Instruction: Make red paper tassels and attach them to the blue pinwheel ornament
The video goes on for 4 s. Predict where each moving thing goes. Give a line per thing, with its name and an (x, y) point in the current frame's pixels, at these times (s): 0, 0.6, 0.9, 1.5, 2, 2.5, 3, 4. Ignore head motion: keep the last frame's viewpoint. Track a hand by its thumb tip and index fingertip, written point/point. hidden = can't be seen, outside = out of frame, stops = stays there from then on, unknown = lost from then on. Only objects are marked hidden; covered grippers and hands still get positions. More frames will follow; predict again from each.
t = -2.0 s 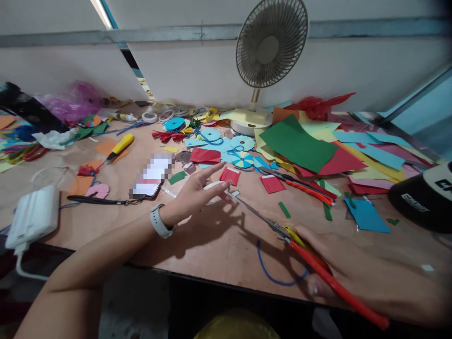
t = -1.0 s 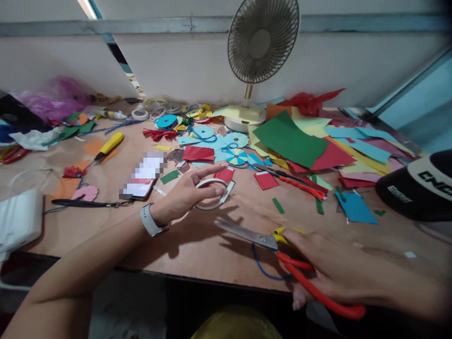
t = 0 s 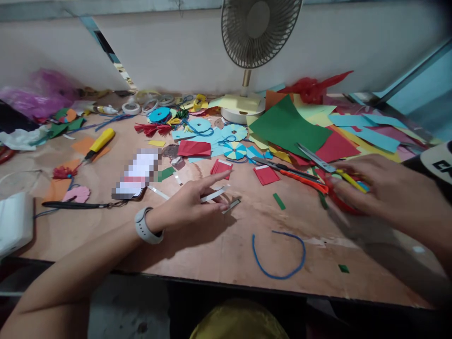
small green paper strip with white tape: (232, 204) (236, 200) (239, 198) (241, 189) stops
left hand: (225, 207)/(233, 172) (224, 202)/(229, 174) (220, 195)/(225, 179) (227, 209)/(235, 196) (223, 209)/(235, 193) (219, 204)/(228, 197) (223, 202)/(227, 195) (222, 201)/(227, 195)
right hand: (337, 184)/(321, 177) (244, 196)/(243, 203) (248, 189)/(247, 187) (247, 187)/(239, 186) (250, 195)/(249, 200) (256, 193)/(249, 196) (301, 237)/(280, 202) (313, 173)/(307, 170)

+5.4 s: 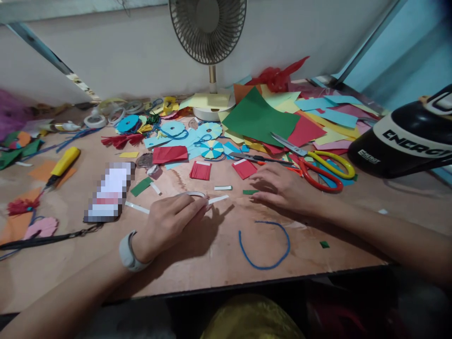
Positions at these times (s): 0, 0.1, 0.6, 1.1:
thin white tape roll: (191, 198) (190, 198) (193, 200) (201, 199)
small green paper strip: (250, 192) (249, 192) (237, 203) (244, 203)
left hand: (204, 208)/(206, 202) (203, 208)/(206, 201) (203, 213)/(210, 206) (212, 214)/(225, 205)
right hand: (252, 197)/(248, 183) (256, 206)/(244, 186) (257, 239)/(234, 199) (243, 199)/(245, 208)

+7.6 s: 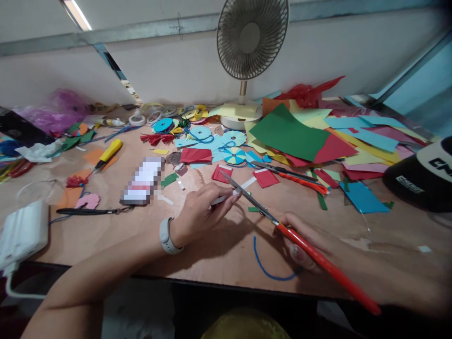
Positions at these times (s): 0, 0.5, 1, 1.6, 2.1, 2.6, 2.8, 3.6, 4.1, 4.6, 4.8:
red and yellow handled scissors: (284, 229) (286, 227) (331, 175) (337, 151) (312, 174) (308, 178) (310, 175) (336, 168) stops
thin white tape roll: (220, 199) (220, 201) (227, 174) (284, 141) (278, 143) stops
short piece of white tape: (248, 183) (243, 186) (293, 122) (312, 107) (264, 150) (271, 157) (286, 131) (266, 198) (264, 197) (261, 206) (258, 206)
left hand: (236, 198)/(237, 195) (236, 199)/(234, 197) (238, 177)/(247, 163) (291, 144)/(294, 137) (272, 125)/(260, 144) (289, 150)/(276, 151) (302, 114)/(287, 123) (236, 174)/(266, 195) (243, 187)/(259, 182) (249, 237)/(254, 217) (251, 239)/(253, 216)
right hand: (279, 247)/(274, 236) (278, 246)/(281, 230) (315, 192)/(333, 168) (325, 158)/(351, 143) (310, 190)/(321, 170) (308, 191)/(314, 171) (309, 184)/(318, 168) (280, 204)/(268, 196) (274, 204)/(271, 212) (266, 206)/(276, 218) (265, 208)/(270, 217)

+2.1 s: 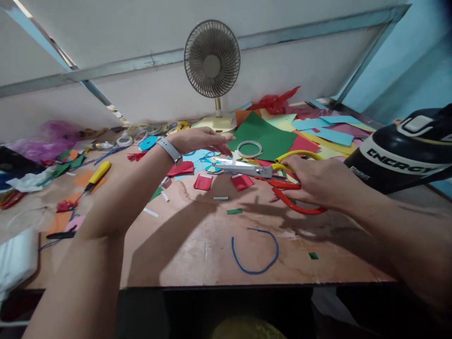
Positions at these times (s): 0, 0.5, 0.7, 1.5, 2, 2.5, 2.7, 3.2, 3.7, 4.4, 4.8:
red and yellow handled scissors: (277, 174) (275, 178) (278, 176) (302, 166) stops
short piece of white tape: (234, 158) (234, 164) (233, 145) (234, 201) (234, 200) (234, 208) stops
left hand: (233, 138)/(229, 153) (244, 157)/(239, 159) (239, 131)/(234, 137) (204, 182)/(232, 198) (212, 193)/(230, 187) (227, 238)/(232, 220) stops
right hand: (275, 189)/(284, 170) (274, 190)/(279, 172) (276, 184)/(283, 169) (247, 204)/(239, 199) (241, 205)/(241, 213) (238, 207)/(248, 217) (238, 210)/(243, 217) stops

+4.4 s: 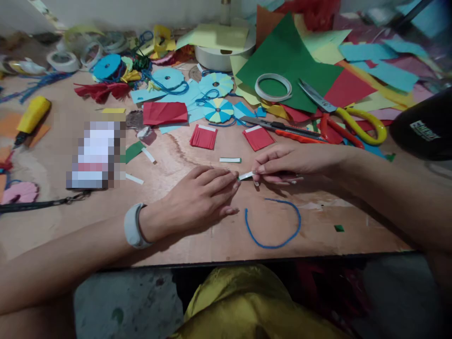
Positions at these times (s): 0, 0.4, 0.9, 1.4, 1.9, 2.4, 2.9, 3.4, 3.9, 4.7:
small green paper strip: (246, 176) (246, 177) (245, 177) (245, 177) (246, 177) (248, 175) (250, 170) (252, 173) stops
short piece of white tape: (246, 175) (246, 176) (245, 176) (246, 177) (247, 177) (249, 175) (251, 170) (253, 173) stops
left hand: (236, 212)/(240, 186) (235, 212)/(240, 186) (235, 211)/(240, 186) (234, 211)/(241, 186) (232, 209)/(240, 186) (237, 214)/(237, 188) (238, 209)/(245, 186) (241, 218)/(250, 179) stops
right hand: (252, 175)/(260, 185) (251, 175)/(258, 185) (250, 176)/(258, 184) (247, 175)/(258, 183) (246, 175)/(258, 185) (246, 173)/(258, 183) (253, 169)/(271, 178) (253, 173)/(270, 177) unknown

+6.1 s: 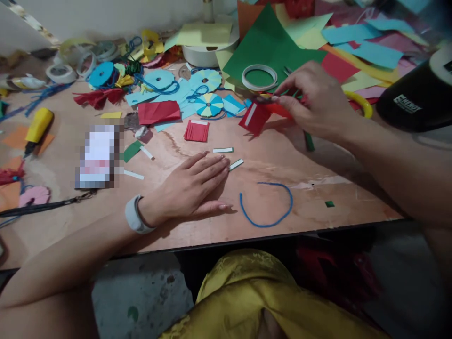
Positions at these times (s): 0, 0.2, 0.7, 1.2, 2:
red fringed paper square: (255, 118) (239, 125) (241, 118) (244, 118) (237, 113)
orange-handled scissors: (278, 107) (270, 118) (268, 119) (270, 122) (275, 110)
left hand: (228, 207)/(236, 171) (225, 199)/(235, 173) (228, 201)/(236, 172) (255, 159)/(249, 133) (239, 102)/(237, 95)
right hand: (276, 102)/(272, 99) (268, 115)/(264, 103) (265, 126)/(256, 112) (269, 126)/(258, 114) (276, 116)/(273, 111)

